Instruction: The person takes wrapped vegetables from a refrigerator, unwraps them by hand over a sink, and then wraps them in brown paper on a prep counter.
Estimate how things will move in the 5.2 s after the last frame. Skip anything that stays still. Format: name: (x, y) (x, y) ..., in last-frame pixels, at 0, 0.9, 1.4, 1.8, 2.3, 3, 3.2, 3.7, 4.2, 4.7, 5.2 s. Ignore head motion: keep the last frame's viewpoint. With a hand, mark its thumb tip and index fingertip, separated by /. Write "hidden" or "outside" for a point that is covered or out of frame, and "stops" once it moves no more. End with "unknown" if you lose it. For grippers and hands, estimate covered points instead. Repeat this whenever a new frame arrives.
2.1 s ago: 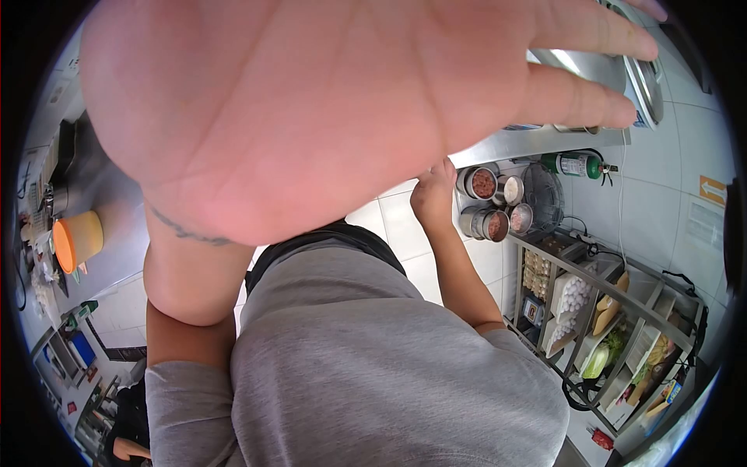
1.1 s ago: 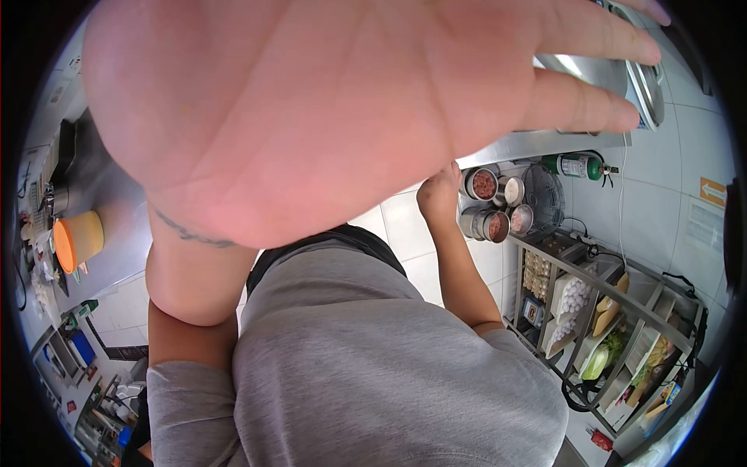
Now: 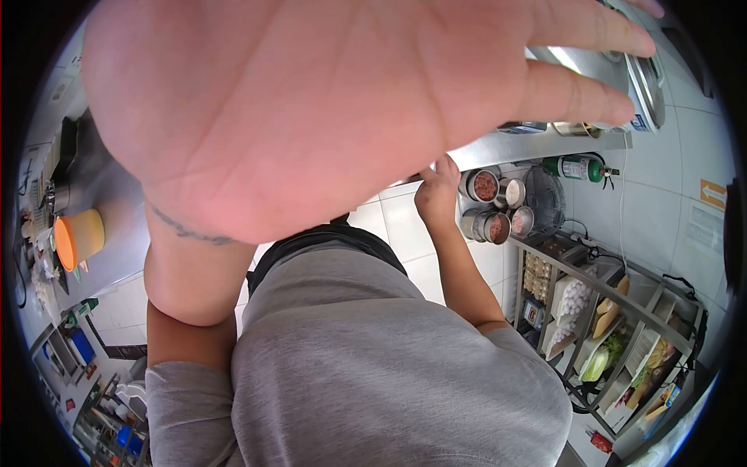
right hand: (427, 180)/(414, 162) (430, 169)/(418, 150) (430, 179)/(417, 162) (409, 177)/(394, 158) (434, 177)/(420, 161) (435, 169)/(423, 154) (434, 173)/(421, 158) (410, 178)/(393, 161) (426, 176)/(410, 157) (421, 177)/(405, 161) (433, 178)/(421, 160)

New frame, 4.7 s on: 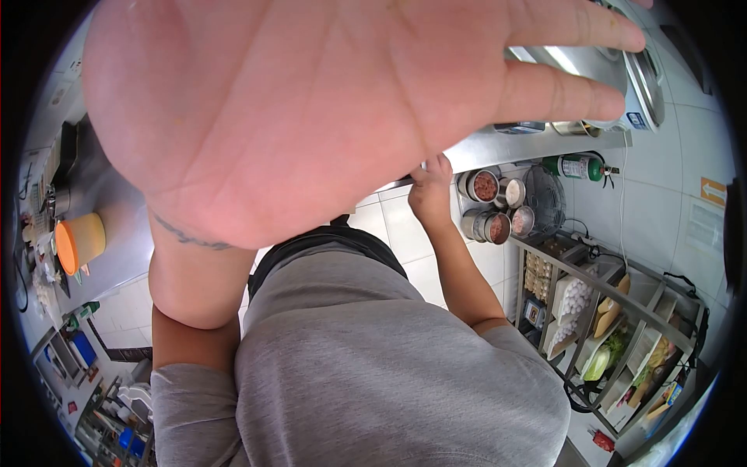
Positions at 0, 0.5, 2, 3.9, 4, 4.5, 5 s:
bunch of leafy greens: hidden hidden hidden (248, 147) (248, 147) (281, 106) (413, 94)
brown wrapping paper: (330, 192) (330, 192) (330, 192) (330, 192) (330, 192) (330, 192) (305, 161)
right hand: (419, 179)/(402, 163) (431, 179)/(419, 162) (431, 161)/(420, 141) unknown

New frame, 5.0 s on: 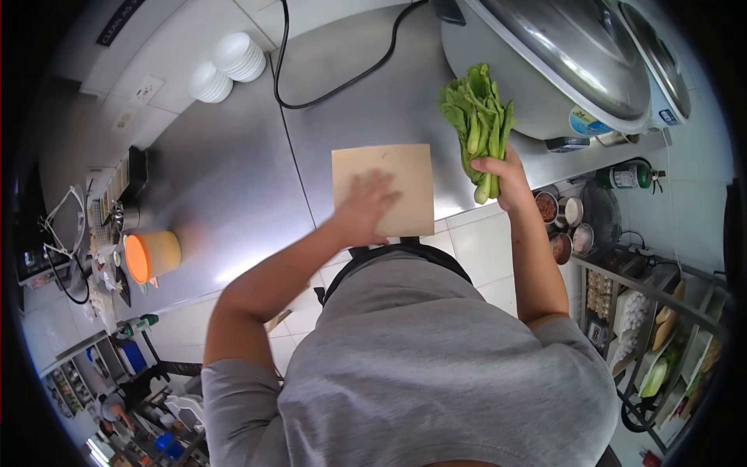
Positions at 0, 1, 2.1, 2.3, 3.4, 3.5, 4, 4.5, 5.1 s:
bunch of leafy greens: (479, 126) (474, 135) (327, 188) (329, 188) hidden hidden (272, 191) (237, 364) (206, 422)
brown wrapping paper: (384, 190) (378, 181) (366, 156) (367, 156) (391, 136) (386, 134) (332, 203) (261, 342) (232, 418)
left hand: (382, 232)/(396, 196) (371, 176)/(367, 172) (334, 231)/(339, 223) (343, 233)/(345, 215) (377, 128)/(369, 117) (362, 109)/(349, 95) (306, 209)/(328, 194) (259, 347)/(258, 333) (229, 427)/(228, 406)
right hand: (475, 161)/(476, 135) (472, 176)/(468, 146) (351, 219)/(340, 168) (360, 213)/(344, 170) (393, 187)/(397, 160) (393, 185)/(397, 156) (328, 232)/(331, 207) (274, 353)/(251, 324) (233, 425)/(231, 410)

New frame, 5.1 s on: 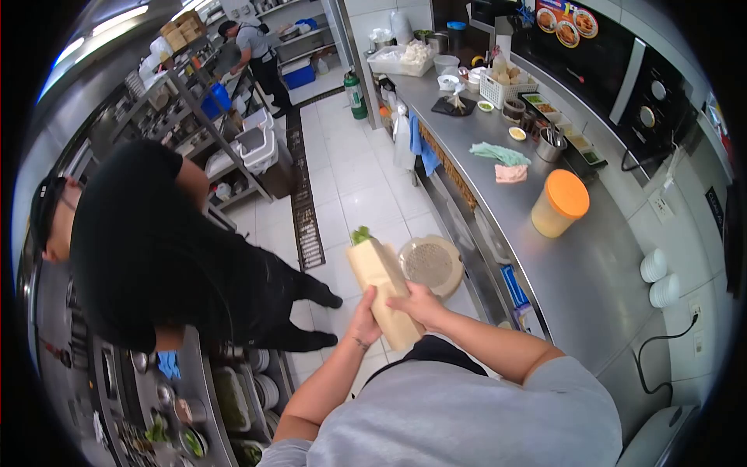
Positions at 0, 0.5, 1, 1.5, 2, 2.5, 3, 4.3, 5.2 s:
bunch of leafy greens: (362, 236) (341, 154) (329, 124) (316, 129) (296, 117) (278, 142) (292, 121) (294, 129) (295, 128)
brown wrapping paper: (384, 292) (351, 188) (329, 147) (305, 142) (295, 128) (278, 150) (289, 124) (289, 131) (290, 130)
black cloth: hidden (390, 89) (390, 89) (390, 89) (390, 89) (390, 89) (391, 85) (392, 87) (403, 99)
left hand: (371, 286)/(393, 281) (354, 185)/(356, 182) (330, 143)/(333, 143) (309, 141)/(305, 141) (298, 126)/(295, 128) (279, 146)/(274, 151) (292, 121)/(289, 126) (292, 129)/(289, 134) (294, 127)/(290, 132)
right hand: (385, 301)/(388, 287) (354, 194)/(363, 182) (330, 157)/(343, 150) (386, 145)/(393, 148) (375, 98)/(378, 99) (379, 97)/(384, 98) (398, 86)/(408, 87) (397, 89)/(399, 90) (408, 100)/(407, 102)

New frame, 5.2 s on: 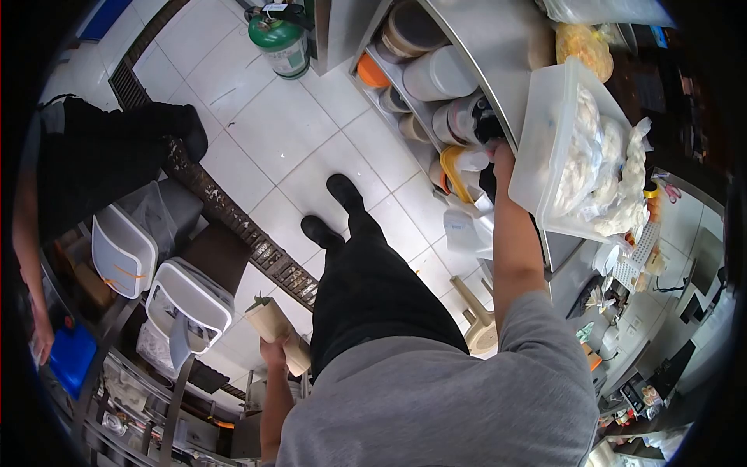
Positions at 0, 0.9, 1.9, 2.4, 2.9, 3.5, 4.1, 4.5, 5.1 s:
bunch of leafy greens: (259, 302) (258, 299) (229, 255) (149, 157) hidden hidden hidden hidden hidden
brown wrapping paper: (278, 335) (277, 334) (246, 299) (158, 209) (147, 2) hidden hidden hidden hidden
left hand: (286, 335)/(274, 328) (284, 332)/(271, 326) (258, 301)/(237, 293) (164, 212)/(152, 205) outside unknown
right hand: (494, 139)/(493, 144) (492, 119)/(489, 112) (418, 161)/(416, 160) (291, 120)/(287, 114) (143, 5)/outside unknown

